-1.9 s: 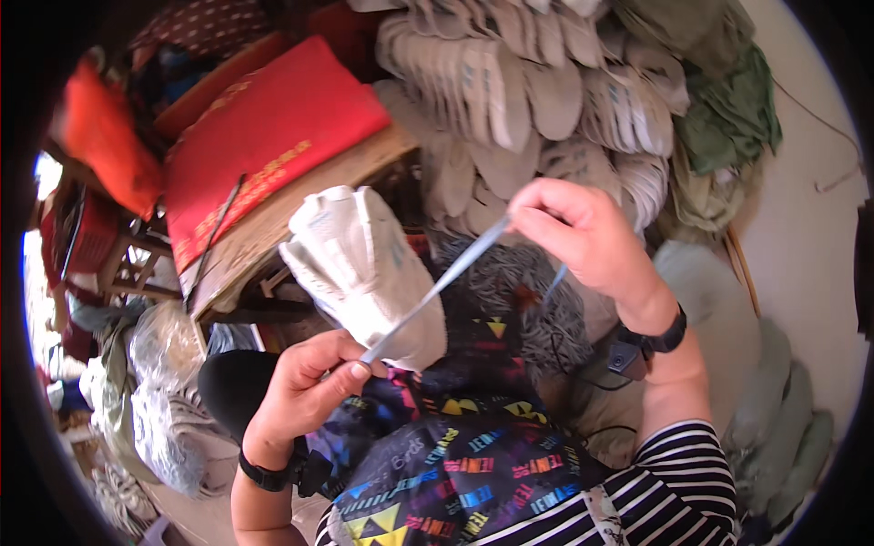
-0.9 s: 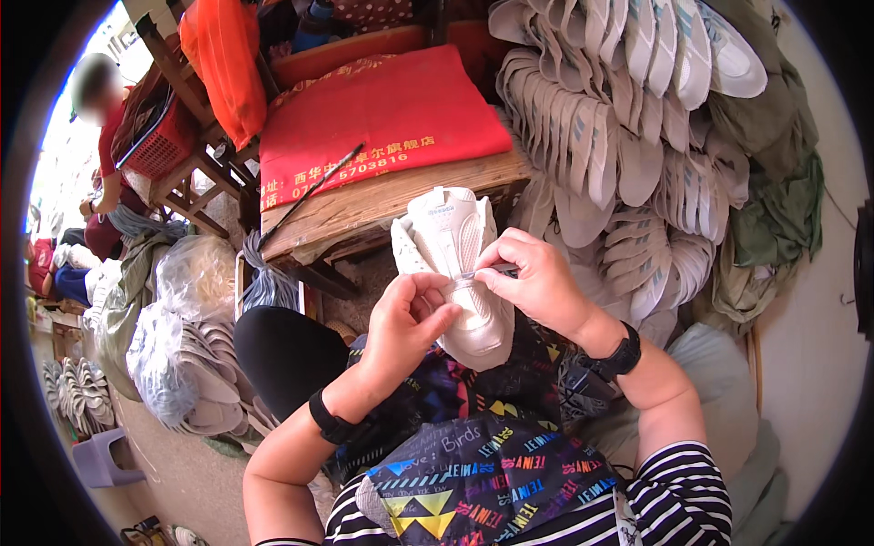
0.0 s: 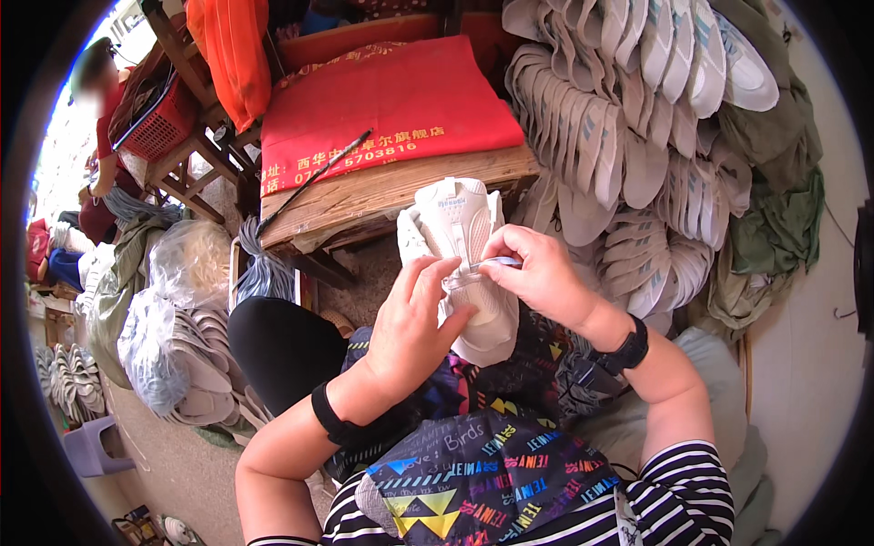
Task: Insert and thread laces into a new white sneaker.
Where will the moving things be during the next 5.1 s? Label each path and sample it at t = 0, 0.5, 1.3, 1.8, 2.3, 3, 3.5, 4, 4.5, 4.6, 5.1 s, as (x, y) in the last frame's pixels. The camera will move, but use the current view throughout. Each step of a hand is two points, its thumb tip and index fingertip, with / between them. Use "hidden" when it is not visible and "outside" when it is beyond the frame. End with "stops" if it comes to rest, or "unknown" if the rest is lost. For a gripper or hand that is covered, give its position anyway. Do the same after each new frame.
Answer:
light blue-gray shoelace: (478, 268) (466, 266) (438, 277) (435, 277) (448, 275) (463, 267) (464, 270) (460, 271) (441, 275) (440, 275) (454, 277)
left hand: (467, 310)/(455, 264) (457, 297)/(447, 259) (152, 342)/(152, 331) (98, 352)/(105, 352) (163, 316)/(161, 296) (435, 286)/(433, 295) (438, 293)/(442, 304) (435, 293)/(432, 285) (434, 296)/(435, 267) (435, 297)/(432, 271) (439, 290)/(424, 274)
right hand: (488, 266)/(495, 259) (467, 265)/(473, 262) (557, 345)/(555, 340) (658, 337)/(658, 333) (613, 312)/(608, 307) (496, 276)/(498, 281) (491, 270)/(493, 283) (492, 277)/(498, 267) (459, 262)/(453, 256) (457, 262)/(450, 256) (448, 268)/(444, 257)

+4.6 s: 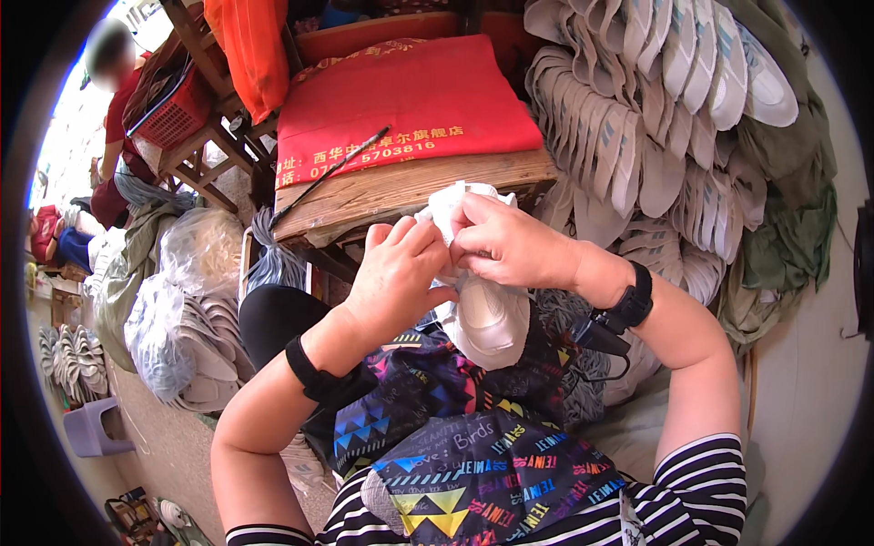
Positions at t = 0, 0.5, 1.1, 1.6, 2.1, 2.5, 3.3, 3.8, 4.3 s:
light blue-gray shoelace: (452, 274) (465, 277) (460, 233) (465, 240) (482, 246) (485, 245) (488, 243) (466, 268) (472, 257)
left hand: (446, 297)/(444, 271) (450, 291)/(436, 275) (466, 249)/(449, 256) (481, 271)/(474, 202) (474, 281)/(502, 250) (477, 281)/(502, 258) (496, 259)/(489, 213) (488, 244)/(472, 222) (470, 212)/(468, 196)
right hand: (469, 263)/(463, 258) (460, 269)/(457, 258) (476, 182)/(484, 163) (516, 287)/(509, 259) (514, 283)/(519, 252) (516, 279)/(519, 253) (511, 279)/(521, 264) (510, 274)/(517, 258) (501, 229)/(504, 229)

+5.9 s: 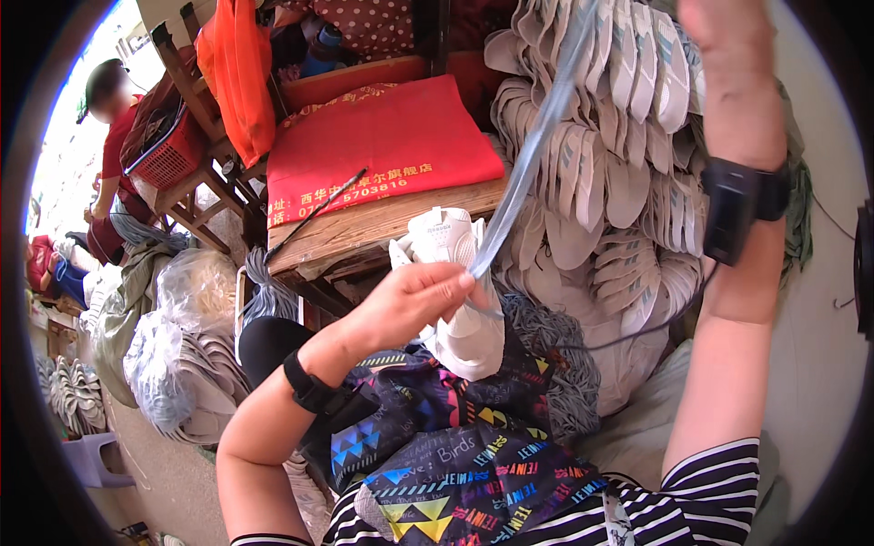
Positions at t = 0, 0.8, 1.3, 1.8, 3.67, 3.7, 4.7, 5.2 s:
light blue-gray shoelace: (483, 262) (441, 286) (441, 291) (438, 286) (447, 285) (450, 287) (457, 295) (454, 294)
left hand: (471, 274)/(487, 294) (430, 298)/(412, 308) (422, 294)/(411, 309) (412, 284)/(417, 298) (194, 290)/(204, 276) (219, 283)/(231, 272) (420, 300)/(428, 316) (424, 302)/(411, 300)
right hand: outside (474, 290)/(480, 283) (473, 296)/(479, 294) (489, 295)/(489, 295) (731, 175)/(721, 166) (705, 183)/(694, 173) (491, 285)/(503, 300) (488, 294)/(496, 286)

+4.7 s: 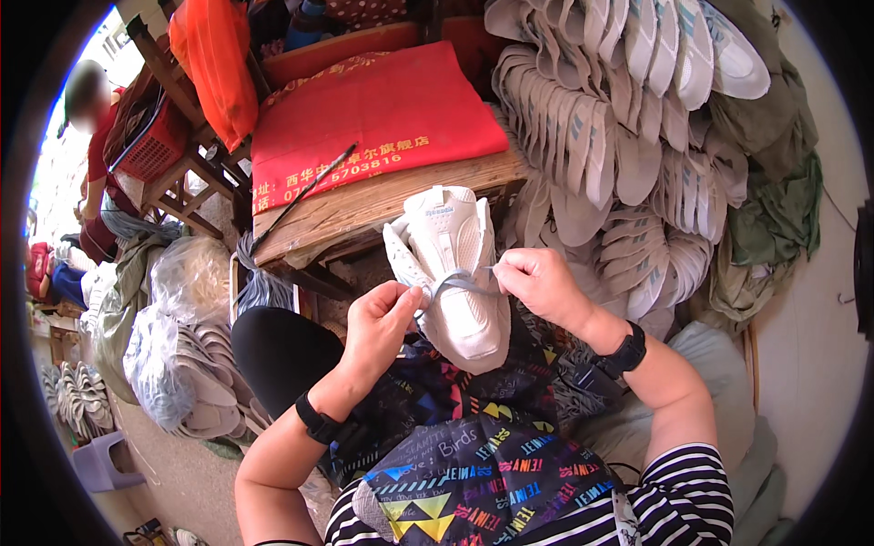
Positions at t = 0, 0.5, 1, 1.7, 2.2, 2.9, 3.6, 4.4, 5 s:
light blue-gray shoelace: (457, 281) (454, 281) (455, 279) (448, 279) (490, 211) (452, 268) (445, 273) (437, 276) (418, 281)
left hand: (418, 288)/(427, 304) (422, 290)/(407, 288) (420, 284)/(415, 271) (429, 186)/(421, 191) (494, 207)/(513, 230) (428, 74)/(478, 107) (394, 26)/(489, 67) (377, 30)/(461, 43) (239, 32)/(355, 22)
right hand: (495, 269)/(507, 285) (492, 280)/(501, 271) (487, 268)/(480, 249) (461, 216)/(453, 233) unknown

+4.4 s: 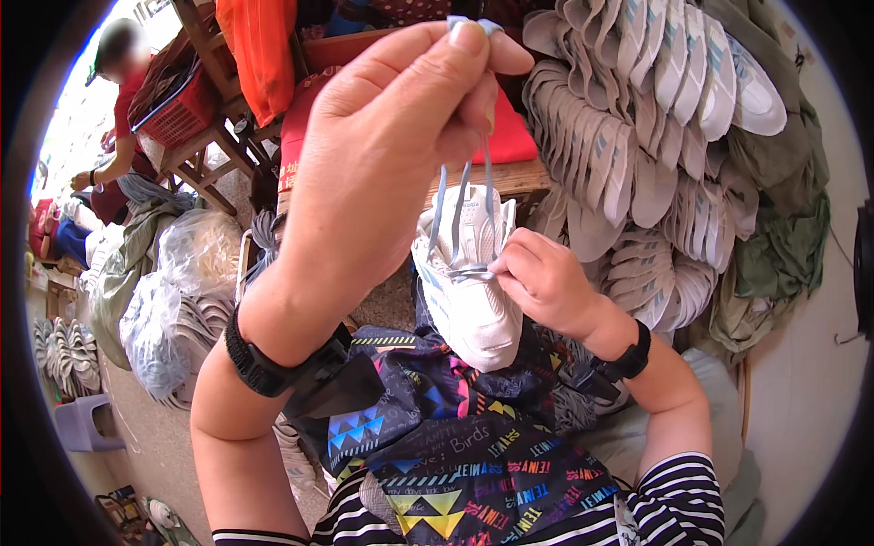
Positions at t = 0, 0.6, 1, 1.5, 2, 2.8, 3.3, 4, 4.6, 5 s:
left hand: (470, 26)/(533, 53) outside/(467, 15) (336, 103)/(352, 103) (449, 281)/(446, 267) (432, 288)/(440, 276) (118, 227)/(119, 210) (259, 254)/(270, 235) (421, 264)/(431, 277) (430, 269)/(418, 279) (420, 271)/(430, 254)
right hand: (503, 279)/(507, 270) (494, 285)/(479, 260) (500, 170)/(491, 195) (574, 116)/(567, 135) (610, 104)/(605, 122) (771, 120)/(757, 105) (647, 212)/(636, 215) (515, 261)/(525, 265) (514, 262)/(516, 261) (505, 254)/(510, 245)

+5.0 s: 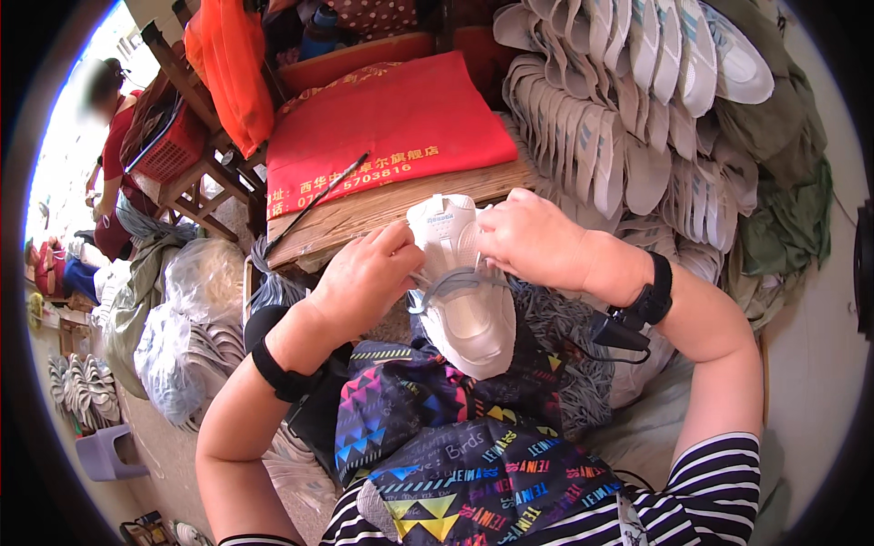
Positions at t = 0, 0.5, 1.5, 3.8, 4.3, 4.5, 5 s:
light blue-gray shoelace: (457, 278) (461, 279) (463, 277) (465, 269) (487, 251) (450, 268) (449, 268)
left hand: (407, 285)/(414, 267) (432, 279)/(424, 276) (422, 246)/(432, 256) (427, 284)/(422, 280) (485, 237)/(502, 225) (417, 180)/(428, 199) (427, 293)/(424, 278)

